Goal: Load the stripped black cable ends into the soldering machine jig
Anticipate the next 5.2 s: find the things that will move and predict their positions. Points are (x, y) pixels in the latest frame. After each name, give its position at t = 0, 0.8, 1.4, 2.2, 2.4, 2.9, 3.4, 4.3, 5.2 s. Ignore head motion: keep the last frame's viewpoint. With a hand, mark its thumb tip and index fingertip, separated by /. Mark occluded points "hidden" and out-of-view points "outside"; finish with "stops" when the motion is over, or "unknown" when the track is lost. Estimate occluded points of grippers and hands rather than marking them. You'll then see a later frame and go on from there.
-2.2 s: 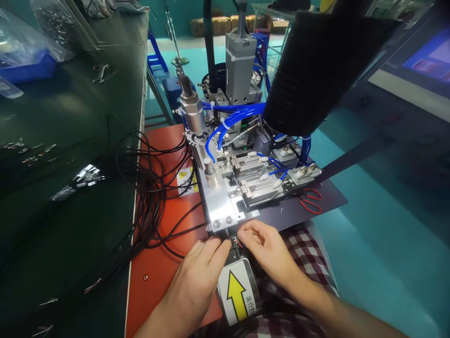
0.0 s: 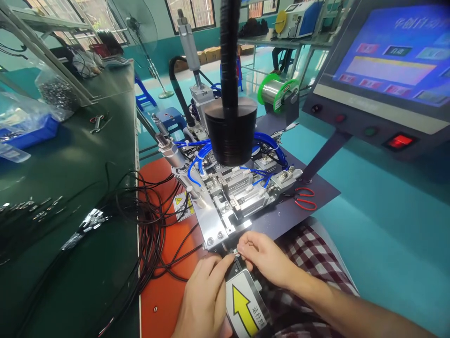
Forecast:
black cable with stripped end: (174, 275) (170, 265) (170, 265) hidden hidden hidden hidden hidden hidden
black cable with stripped end: hidden hidden hidden (137, 261) (130, 287) (114, 324) (160, 291) (161, 300) (163, 295)
left hand: (220, 274)/(235, 256) (196, 302)/(209, 275) (191, 308)/(204, 273) (153, 284)/(170, 261) (125, 296)/(134, 288) (203, 290)/(215, 276) (207, 337)/(217, 306) (243, 287)/(248, 300) (239, 284)/(247, 297)
right hand: (234, 245)/(241, 252) (235, 248)/(243, 257) (258, 245)/(259, 257) (282, 260)/(292, 274) (285, 258)/(297, 274) (278, 298)/(289, 308) outside (245, 279)/(247, 283) (241, 272)/(249, 281)

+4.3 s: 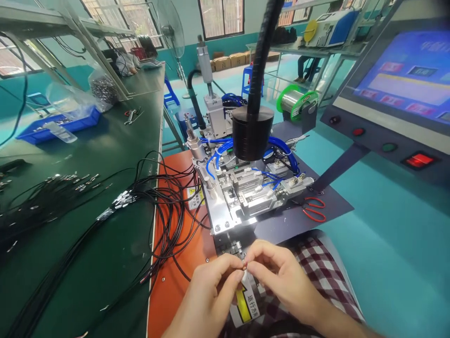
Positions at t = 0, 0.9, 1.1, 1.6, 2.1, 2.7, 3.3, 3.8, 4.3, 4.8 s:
black cable with stripped end: (176, 263) (177, 259) (177, 260) (177, 260) (176, 256) (178, 254) (177, 254) (178, 253) (177, 254) (173, 254)
left hand: (243, 271)/(245, 283) (240, 266)/(245, 280) (242, 270)/(244, 280) (241, 266)/(239, 277) (241, 263)/(240, 264) (241, 260)/(238, 259) (242, 266)/(238, 275) (240, 261)/(238, 271) stops
right hand: (245, 263)/(247, 268) (243, 256)/(249, 266) (245, 254)/(250, 263) (238, 265)/(243, 269) (239, 262)/(247, 273) (242, 265)/(244, 277) (248, 262)/(247, 265) (249, 267)/(241, 270) (248, 266)/(242, 266) (247, 265)/(244, 264)

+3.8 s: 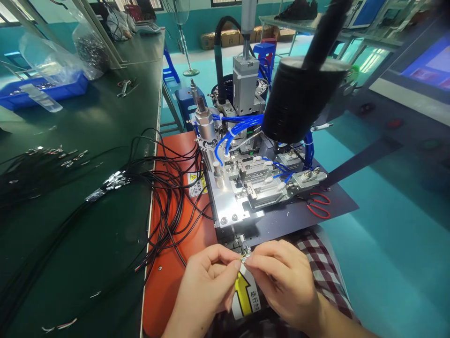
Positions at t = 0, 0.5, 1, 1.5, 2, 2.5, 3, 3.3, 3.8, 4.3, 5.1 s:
left hand: (246, 257)/(241, 265) (247, 257)/(242, 266) (247, 256)/(242, 266) (246, 259)/(238, 271) (245, 255)/(237, 272) (246, 255)/(240, 268) (248, 269)/(243, 280) (251, 275)/(241, 283) (246, 258)/(238, 269) stops
right hand: (254, 263)/(246, 267) (253, 261)/(247, 263) (253, 261)/(251, 261) (251, 264)/(248, 270) (250, 264)/(249, 269) (254, 263)/(251, 274) (244, 261)/(252, 268) (245, 266)/(248, 273) (244, 260)/(247, 265) (240, 257)/(248, 265) (246, 260)/(245, 267)

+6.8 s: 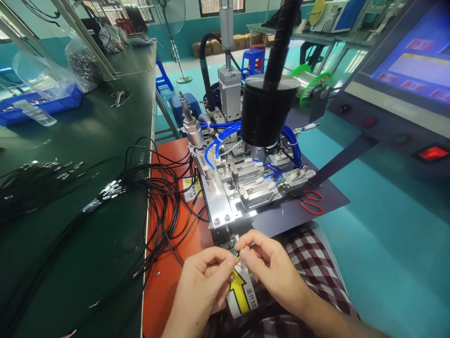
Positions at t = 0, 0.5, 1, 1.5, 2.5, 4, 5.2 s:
black cable with stripped end: (172, 249) (169, 250) (168, 250) (168, 251) (183, 235) (185, 243) (184, 243)
left hand: (240, 255)/(235, 271) (241, 257)/(235, 269) (239, 253)/(234, 269) (241, 256)/(236, 269) (234, 260)/(243, 257) (221, 254)/(235, 241) (223, 252)/(234, 239)
right hand: (237, 254)/(237, 255) (239, 252)/(242, 265) (236, 253)/(235, 256) (236, 249)/(240, 262) (238, 247)/(247, 259) (238, 230)/(245, 242) (240, 231)/(246, 242)

